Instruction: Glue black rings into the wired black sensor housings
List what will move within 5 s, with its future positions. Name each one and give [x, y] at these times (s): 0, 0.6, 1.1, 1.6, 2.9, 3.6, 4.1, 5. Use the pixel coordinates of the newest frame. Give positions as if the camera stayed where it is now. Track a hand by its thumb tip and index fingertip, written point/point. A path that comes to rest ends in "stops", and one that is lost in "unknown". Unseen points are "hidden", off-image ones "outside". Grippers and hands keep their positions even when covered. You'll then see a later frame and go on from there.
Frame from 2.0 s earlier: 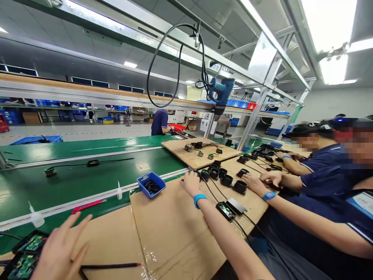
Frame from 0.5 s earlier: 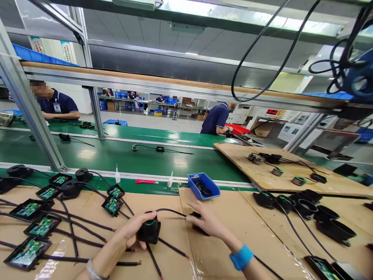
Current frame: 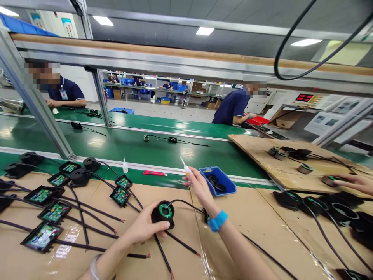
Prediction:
wired black sensor housing: [164, 214] [166, 218] [167, 219] [167, 220] [176, 233] [176, 231] [173, 210] [173, 211]
white glue bottle: [188, 171] [200, 208] [196, 213] [194, 212] [192, 220] [210, 216] [188, 172] [171, 174]
left hand: [172, 224]/[170, 202] [167, 226]/[172, 209] [166, 224]/[173, 211] [166, 224]/[174, 211] [188, 247]/[176, 228] [187, 245]/[178, 224] [179, 221]/[174, 202] [177, 221]/[174, 205]
right hand: [187, 171]/[185, 170] [202, 201]/[197, 203] [191, 212]/[190, 209] [189, 212]/[190, 209] [187, 225]/[187, 215] [208, 220]/[210, 210] [183, 173]/[186, 172] [189, 204]/[194, 213]

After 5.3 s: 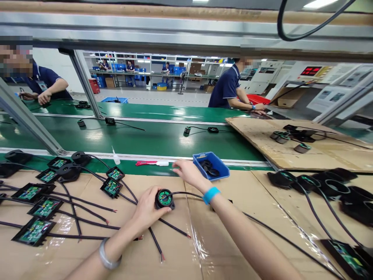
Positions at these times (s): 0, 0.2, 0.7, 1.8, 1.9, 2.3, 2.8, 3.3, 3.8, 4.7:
wired black sensor housing: [164, 199] [164, 199] [165, 200] [163, 212] [163, 212] [165, 208] [167, 207] [168, 206] [169, 206] [170, 203]
white glue bottle: [163, 163] [160, 163] [172, 161] stops
black ring cap: hidden hidden hidden [170, 194] [167, 196] [161, 199] [165, 200] [166, 200] [167, 202] [169, 199]
left hand: [167, 208]/[165, 192] [167, 209]/[165, 193] [168, 210]/[165, 193] [165, 197]/[172, 183] [168, 201]/[173, 185] [167, 206]/[166, 192] [174, 212]/[170, 202] [176, 211]/[172, 204] [176, 210]/[172, 205] [174, 203]/[173, 189]
right hand: [172, 169]/[172, 169] [157, 165]/[159, 161] [168, 163]/[170, 160] [172, 190]/[172, 190] [169, 190]/[168, 192] [177, 209]/[179, 202] [186, 203]/[180, 206] [189, 204]/[179, 206] [190, 204]/[179, 205] [176, 207]/[171, 192]

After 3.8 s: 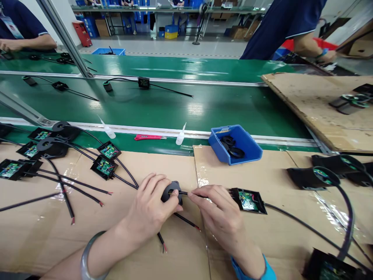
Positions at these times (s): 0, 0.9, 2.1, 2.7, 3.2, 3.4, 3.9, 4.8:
left hand: [181, 202]/[177, 195] [180, 198]/[179, 176] [174, 188]/[178, 174] [176, 193]/[179, 184] [177, 191]/[176, 190] [177, 190]/[175, 189] [184, 215]/[183, 194] [182, 201]/[185, 195]
right hand: [201, 197]/[186, 198] [182, 200]/[176, 178] [178, 200]/[169, 182] [175, 204]/[168, 183] [174, 204]/[166, 185] [174, 204]/[166, 184] [180, 196]/[170, 185] [191, 206]/[180, 201]

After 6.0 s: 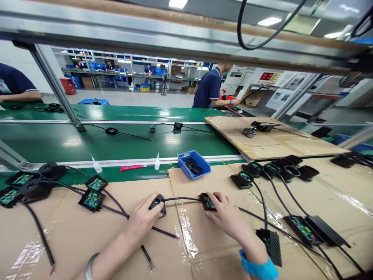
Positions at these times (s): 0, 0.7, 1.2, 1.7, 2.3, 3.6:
wired black sensor housing: [158, 206] [122, 180] [119, 181] stops
white glue bottle: [157, 163] [157, 163] [157, 163] [157, 163] [156, 164] [159, 197]
wired black sensor housing: [242, 180] [244, 179] [182, 194] [146, 210] [141, 215] [142, 212]
left hand: [159, 208]/[163, 207] [122, 180]/[123, 177] [188, 196]/[181, 181] [149, 205]/[150, 198] [142, 205]/[148, 203] [138, 218]/[144, 200]
right hand: [210, 206]/[206, 193] [238, 167]/[241, 166] [192, 200]/[187, 179] [217, 237]/[212, 225] [153, 160]/[154, 158] [159, 198]/[161, 196]

